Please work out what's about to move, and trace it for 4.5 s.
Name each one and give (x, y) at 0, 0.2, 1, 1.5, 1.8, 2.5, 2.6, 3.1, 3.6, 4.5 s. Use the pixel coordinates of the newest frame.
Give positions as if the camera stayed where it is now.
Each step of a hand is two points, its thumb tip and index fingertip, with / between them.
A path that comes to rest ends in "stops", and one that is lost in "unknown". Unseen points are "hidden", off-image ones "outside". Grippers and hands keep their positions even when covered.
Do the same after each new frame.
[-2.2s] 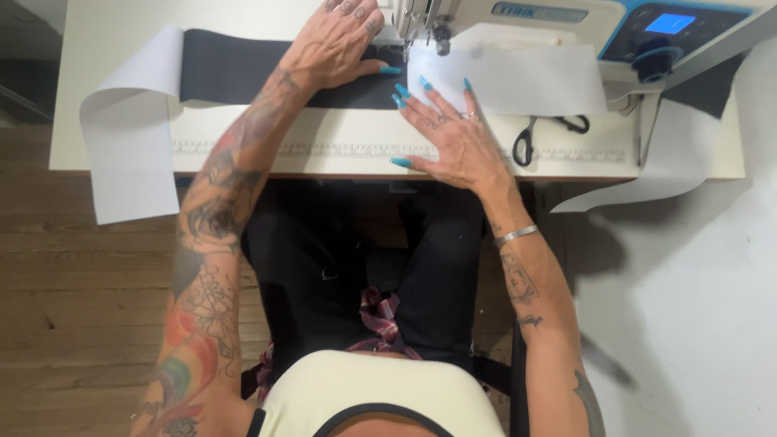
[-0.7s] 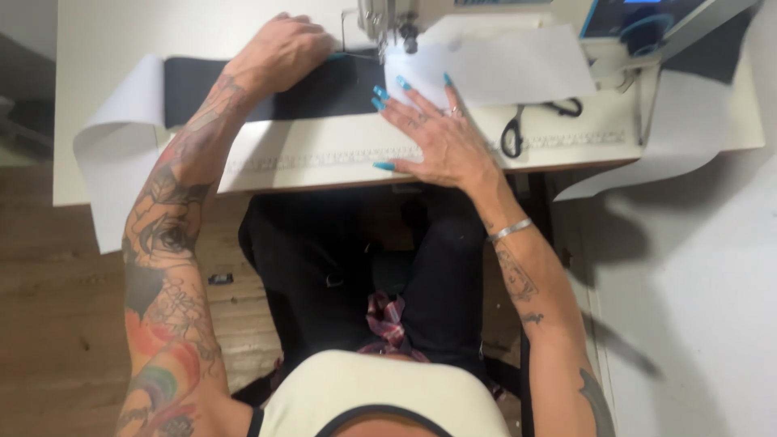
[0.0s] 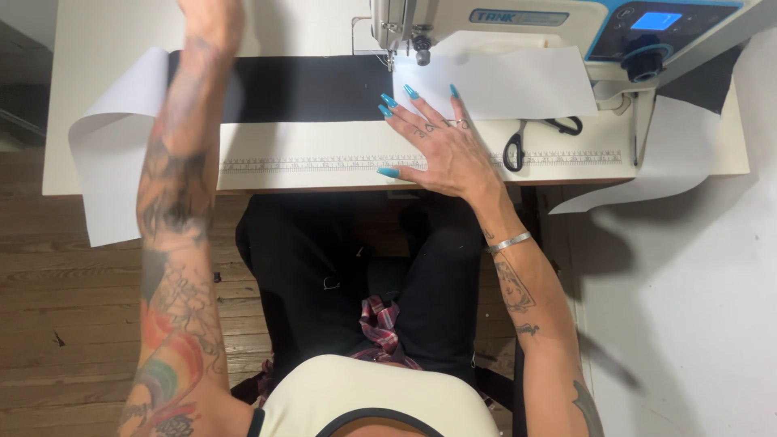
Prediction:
black and white fabric strip: (282, 89) (277, 89) (269, 83) (268, 85) (267, 81) (267, 69) (268, 69) (268, 61) (265, 58) (265, 52)
left hand: (275, 13)/(283, 17) (353, 79)/(361, 42) (347, 115)/(366, 85) (346, 111)/(364, 83) (346, 105)/(364, 80) (345, 94)/(363, 69) (345, 94)/(363, 67) (341, 86)/(359, 59) (341, 70)/(356, 46) (341, 69)/(356, 45)
right hand: (382, 171)/(382, 114) (385, 173)/(386, 113) (404, 147)/(409, 97) (410, 138)/(411, 96) (411, 133)/(411, 92) (416, 119)/(412, 81) (418, 117)/(414, 80) (418, 108)/(417, 72) (421, 102)/(418, 66) (413, 118)/(408, 69)

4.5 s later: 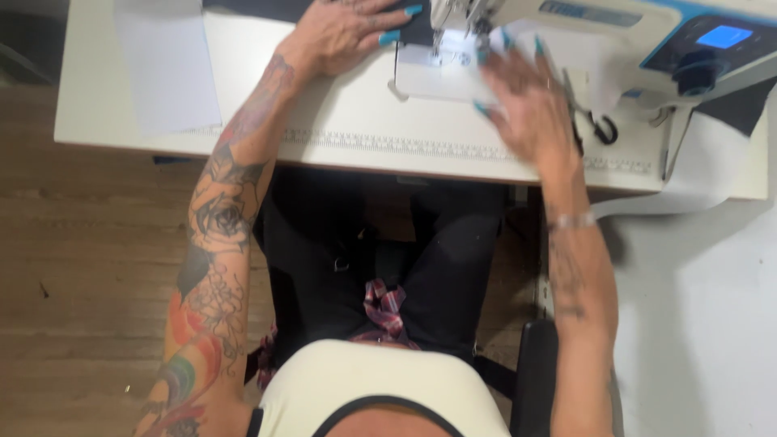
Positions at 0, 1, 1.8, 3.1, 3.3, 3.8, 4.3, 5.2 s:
black and white fabric strip: (313, 7) (316, 0) (318, 0) outside outside (322, 72) (338, 157) (301, 161)
left hand: (393, 37)/(410, 12) (389, 26)/(411, 6) (388, 34)/(410, 14) (419, 3)/outside outside (402, 34)/(401, 2) (384, 111)/(388, 72) (286, 111)/(262, 98)
right hand: (471, 100)/(472, 46) (633, 123)/(624, 106) (636, 124)/(633, 100) (592, 148)/(606, 132) (636, 155)/(645, 134) (611, 142)/(628, 126) (611, 148)/(627, 132) (606, 155)/(615, 139)

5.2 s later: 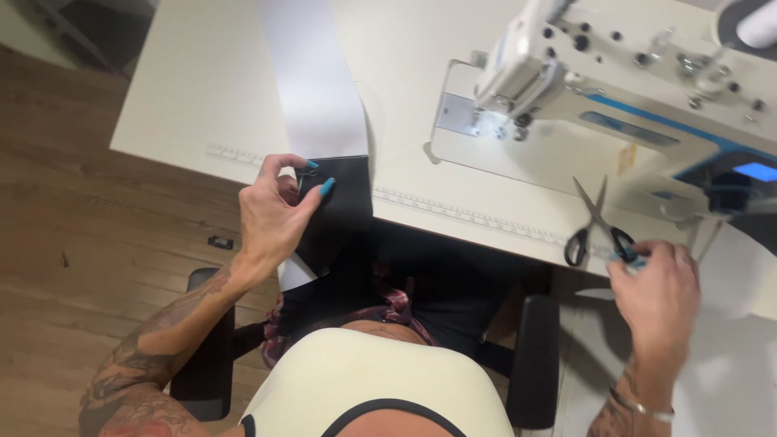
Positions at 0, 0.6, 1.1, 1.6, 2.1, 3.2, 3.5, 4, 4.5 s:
black and white fabric strip: (330, 231) (320, 237) (320, 244) (321, 248) (328, 254) (334, 246) (334, 242) (334, 242) (320, 248)
black-handled scissors: (597, 223) (597, 223) (565, 225) (564, 231) (567, 227) (404, 227) (386, 196) (404, 196) (369, 126)
left hand: (326, 184)/(306, 170) (314, 178)/(288, 163) (305, 181)/(291, 205) (261, 171)/(278, 181) (291, 177)/(257, 163) (317, 189)/(296, 193) (312, 187)/(289, 192) (311, 185)/(290, 189) (294, 179)/(298, 188)
right hand: (623, 265)/(635, 250) (597, 255)/(611, 247) (566, 245)/(588, 236) (580, 268)/(589, 242) (584, 257)/(593, 234) (402, 235)/(387, 258) (372, 209)/(374, 238) (390, 211)/(382, 229) (344, 152)/(333, 150)

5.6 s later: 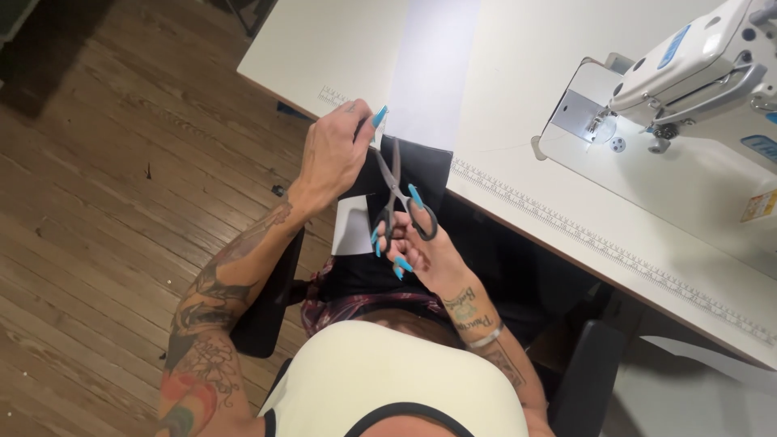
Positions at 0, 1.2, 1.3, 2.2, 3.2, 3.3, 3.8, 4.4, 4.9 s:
black and white fabric strip: (395, 209) (398, 213) (398, 213) (391, 220) (300, 75) (259, 90) (191, 148) (234, 162) (221, 191)
black-handled scissors: (397, 194) (472, 176) (475, 181) (633, 229) (629, 273) stops
left hand: (373, 117)/(369, 129) (31, 37)/(10, 18) (12, 42)/outside (392, 182)/(375, 185) unknown
right hand: (413, 201)/(374, 229) (488, 192)/(446, 203) (485, 201)/(447, 207) (623, 250)/(638, 245) (517, 183)/(511, 184) (517, 167)/(524, 151) (428, 161)/(492, 116) (481, 136)/(501, 108) (588, 139)/(657, 147)

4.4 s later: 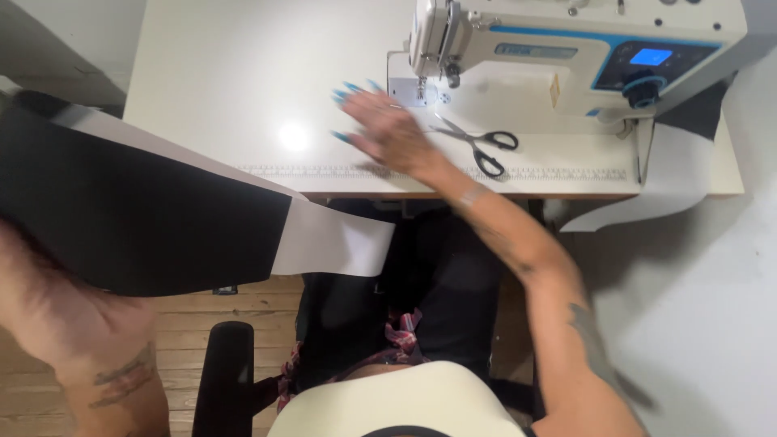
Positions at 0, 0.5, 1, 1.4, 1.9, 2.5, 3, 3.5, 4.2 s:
black and white fabric strip: (115, 206) (111, 227) (110, 255) (115, 268) (133, 267) (176, 250) (303, 151) (280, 108) (341, 129)
black-handled scissors: (475, 142) (475, 142) (475, 142) (475, 142) (475, 142) (477, 124) (628, 143) stops
left hand: outside/(20, 151) (3, 231)/(31, 184) (30, 253)/(35, 213) (29, 274)/(38, 237) (36, 272)/(51, 237) (88, 243)/(105, 213) (156, 135)/(106, 93) (102, 81)/(101, 90) (171, 119)/(153, 92)
right hand: (338, 129)/(341, 102) (424, 97)/(472, 80) (434, 107)/(446, 98) (423, 101)/(434, 96) (362, 121)/(371, 124) (438, 170)/(448, 122) (423, 211)/(417, 176) (495, 147)/(512, 142) (515, 125)/(529, 107)

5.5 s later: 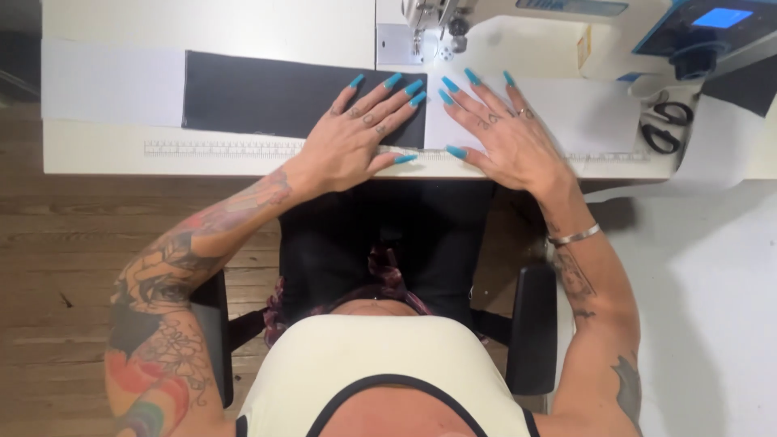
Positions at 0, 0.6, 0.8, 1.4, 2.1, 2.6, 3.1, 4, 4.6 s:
black and white fabric strip: (303, 100) (304, 103) (302, 101) (302, 106) (308, 102) (298, 84) (295, 73) (295, 67) (300, 67)
left hand: (408, 160)/(421, 106) (409, 155)/(415, 104) (411, 144)/(411, 101) (400, 172)/(423, 141) (401, 128)/(398, 77) (391, 110)/(393, 56) (391, 100)/(392, 48) (391, 93)/(393, 43) (391, 94)/(394, 42)
right hand: (454, 155)/(448, 109) (420, 158)/(416, 105) (419, 154)/(416, 105) (418, 162)/(426, 99) (420, 150)/(431, 85) (441, 108)/(433, 63) (435, 97)/(438, 56) (441, 91)/(441, 53) (441, 91)/(442, 52)

